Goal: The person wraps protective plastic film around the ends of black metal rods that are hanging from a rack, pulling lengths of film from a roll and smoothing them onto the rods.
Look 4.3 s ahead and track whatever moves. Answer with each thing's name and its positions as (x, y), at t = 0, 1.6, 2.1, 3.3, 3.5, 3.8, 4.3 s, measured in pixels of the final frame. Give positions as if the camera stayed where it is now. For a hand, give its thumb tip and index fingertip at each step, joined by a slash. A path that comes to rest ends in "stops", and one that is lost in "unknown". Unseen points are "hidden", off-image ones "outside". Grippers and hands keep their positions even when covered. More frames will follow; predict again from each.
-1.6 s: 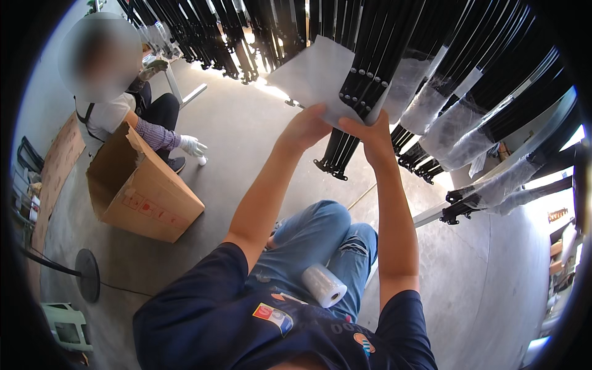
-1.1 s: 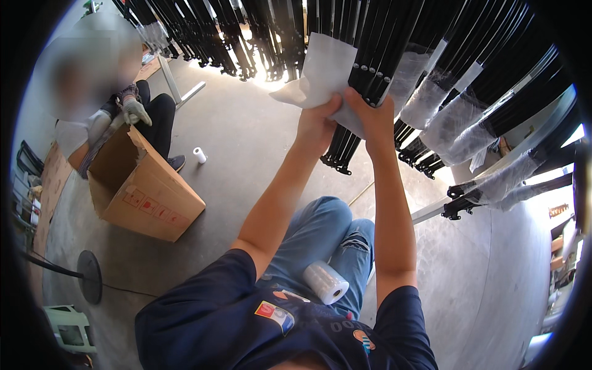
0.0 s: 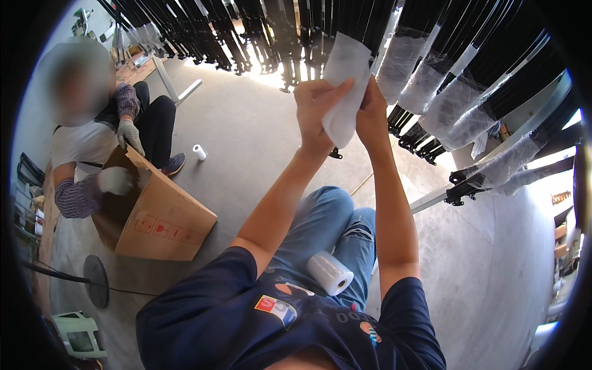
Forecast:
roll of clear stretch film: (329, 273) (329, 273) (329, 273) (327, 270) (329, 267) (371, 201) (397, 140)
white protective foam sheet: (346, 85) (348, 74) (355, 78) hidden hidden (361, 99) (364, 75)
bundle of black metal rods: (359, 23) (357, 23) (361, 35) hidden hidden hidden (372, 37)
left hand: (347, 107)/(345, 82) (358, 91)/(351, 68) (364, 91)/(357, 73) (365, 91)/(362, 61) (368, 89)/(364, 56) (364, 78)/(348, 36) (366, 96)/(366, 88)
right hand: (339, 97)/(349, 75) (362, 96)/(371, 95) (349, 146)/(365, 126) (331, 295)/(342, 266) (333, 279)/(353, 253) (407, 206)/(397, 189) (436, 154)/(411, 137)

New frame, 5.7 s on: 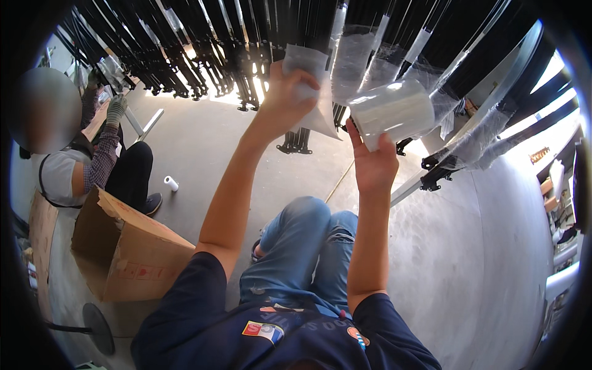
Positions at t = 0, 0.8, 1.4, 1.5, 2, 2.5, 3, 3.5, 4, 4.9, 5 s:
roll of clear stretch film: (392, 113) (361, 95) (353, 85) (362, 93) (404, 141) (315, 251) (314, 257) (318, 203) (343, 132) (364, 124) (365, 117)
white protective foam sheet: (310, 85) (317, 73) (319, 81) (319, 83) (331, 84) (332, 108) (333, 98) (334, 87) (329, 72) (330, 81) (331, 80)
bundle of black metal rods: (310, 28) (323, 25) (324, 27) (320, 28) (335, 21) (336, 24) (336, 27) (337, 30) (336, 21) (339, 24) (341, 24)
left hand: (312, 100)/(314, 86) (333, 118)/(329, 91) (323, 95)/(320, 90) (320, 91)/(318, 86) (326, 89)/(330, 84) (318, 87)/(325, 73) (322, 85)/(331, 73) (320, 102)/(338, 84) (331, 112)/(342, 86) (328, 123)/(347, 84) (332, 126)/(348, 84)
right hand: (384, 132)/(383, 108) (360, 113)/(379, 100) (350, 101)/(385, 93) (371, 109)/(390, 97) (435, 166)/(416, 140) (328, 260)/(333, 249) (334, 271)/(315, 262) (329, 236)/(336, 189) (386, 138)/(355, 107) (422, 123)/(372, 88) (422, 120)/(376, 86)

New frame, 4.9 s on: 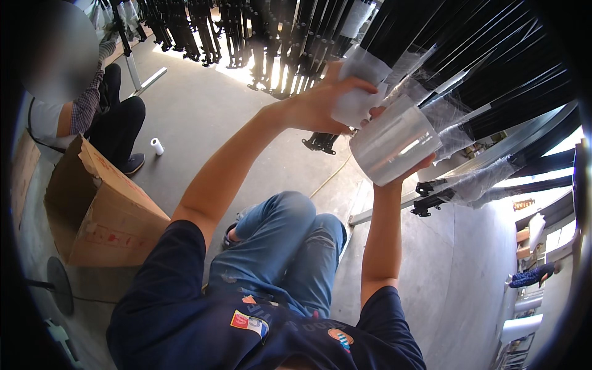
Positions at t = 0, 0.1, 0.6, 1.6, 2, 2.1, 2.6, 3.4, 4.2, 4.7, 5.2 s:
roll of clear stretch film: (394, 142) (395, 134) (394, 135) (403, 151) (377, 172) (378, 174) (382, 147) hidden hidden hidden hidden
white protective foam sheet: (361, 85) (362, 84) (360, 82) (369, 88) (366, 95) (367, 96) (341, 92) (330, 69) (306, 67) (322, 73) (337, 72)
bundle of black metal rods: (388, 32) (390, 33) (387, 30) (396, 37) (394, 40) (397, 42) (370, 44) (364, 4) outside (340, 6) (361, 8)
left hand: (345, 126)/(377, 93) (348, 131)/(378, 93) (353, 122)/(369, 95) (365, 107)/(363, 104) (361, 104)/(359, 101) (360, 104)/(359, 101) (332, 98)/(326, 94) (333, 114)/(324, 87) (321, 124)/(308, 124) (318, 99)/(307, 104) (329, 94)/(311, 73)
right hand: (439, 154)/(398, 104) (439, 150)/(401, 103) (438, 152)/(405, 102) (439, 166)/(409, 125) (399, 188)/(398, 161) (394, 182)/(397, 161) (369, 136)/(405, 140) (324, 77)/(332, 66) (318, 74)/(341, 68) (325, 83)/(341, 73) (352, 75)/(351, 66)

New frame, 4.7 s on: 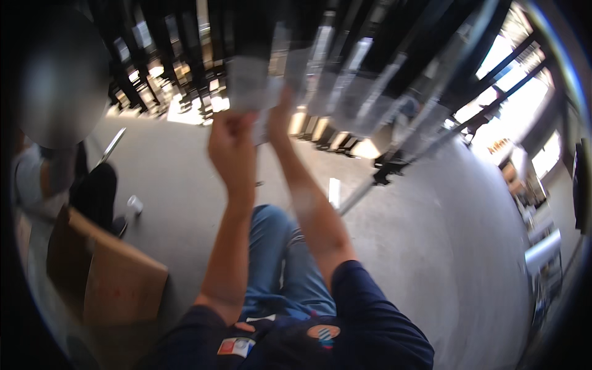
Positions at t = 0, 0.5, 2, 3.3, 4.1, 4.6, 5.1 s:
roll of clear stretch film: hidden hidden (234, 111) (314, 151) (319, 142) (316, 136) (297, 134)
white protective foam sheet: (252, 92) (265, 87) (291, 97) (277, 90) (264, 90) (276, 94) (270, 92)
bundle of black metal rods: (250, 35) (268, 29) (306, 27) (291, 34) (276, 43) (281, 36) (274, 33)
left hand: (255, 114)/(248, 120) (264, 107)/(245, 95) (233, 114)/(232, 100) (319, 192)/(295, 125) (281, 133)/(280, 115) (282, 135)/(273, 96) (273, 137)/(269, 100)
right hand: (267, 99)/(278, 85) (284, 85)/(281, 77) (287, 113)/(294, 96) (283, 133)/(284, 114) (350, 147)/(315, 114) (344, 138)/(319, 115) (301, 129)/(299, 107)

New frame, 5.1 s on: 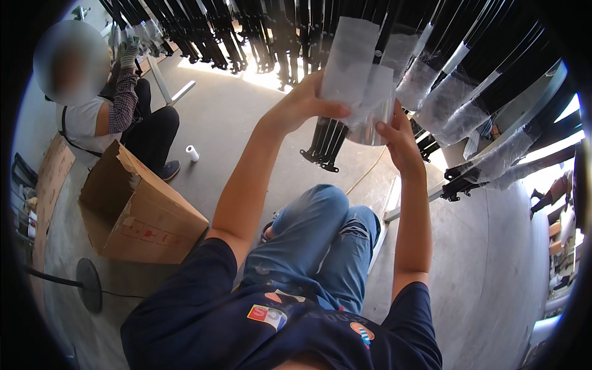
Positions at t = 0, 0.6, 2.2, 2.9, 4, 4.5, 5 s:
roll of clear stretch film: (372, 120) hidden (280, 75) (427, 97) (386, 74) (284, 41) (277, 39)
white protective foam sheet: (353, 68) (349, 70) (380, 79) (363, 62) (348, 74) (319, 66) (322, 63)
bundle of black metal rods: (364, 9) (364, 4) (397, 12) (378, 4) outside outside outside
left hand: (349, 116)/(351, 78) (348, 117)/(341, 75) (265, 74)/(281, 64) (430, 137)/(395, 81) (378, 59)/(365, 45) (294, 31)/(280, 27) (294, 40)/(283, 19)
right hand: (378, 116)/(379, 93) (344, 78)/(350, 62) (355, 103)/(376, 89) (429, 131)/(410, 100) (371, 70)/(392, 57) (316, 51)/(318, 32) (316, 46)/(324, 31)

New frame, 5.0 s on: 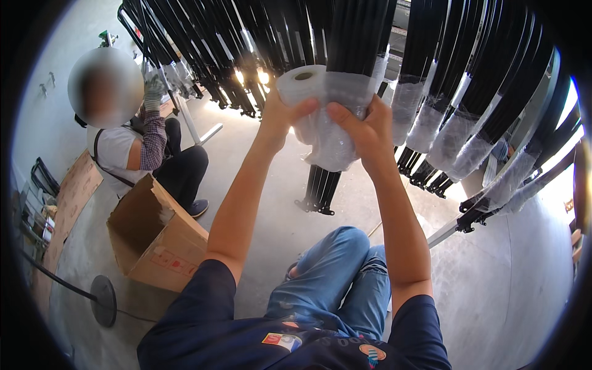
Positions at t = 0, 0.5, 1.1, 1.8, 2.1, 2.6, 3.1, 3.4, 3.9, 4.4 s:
roll of clear stretch film: (300, 97) (365, 106) (405, 117) (350, 155) (370, 143) (416, 122) (369, 82) (294, 81) (282, 77) (250, 84)
white protective foam sheet: (339, 120) (346, 126) (355, 133) (339, 114) (338, 122) (340, 125) (343, 129) (332, 125) (331, 120) (345, 118)
bundle of black metal rods: (355, 42) (359, 25) (374, 38) (334, 54) (325, 68) (342, 52) (341, 55) (337, 50) (342, 44) (358, 45)
left hand: (314, 100)/(303, 77) (386, 84)/(360, 82) (367, 89)/(370, 94) (340, 100)/(352, 87) (320, 93)/(343, 82) (355, 89)/(356, 80) (344, 91)/(347, 78) (291, 80)/(279, 49) (309, 85)/(270, 56) (290, 120)/(227, 65)
right hand: (333, 107)/(339, 90) (372, 111)/(365, 89) (434, 132)/(410, 103) (339, 187)/(388, 125) (363, 158)/(382, 119) (412, 159)/(429, 102) (360, 75)/(363, 68) (304, 81)/(299, 69) (349, 71)/(336, 66) (343, 88)/(349, 75)

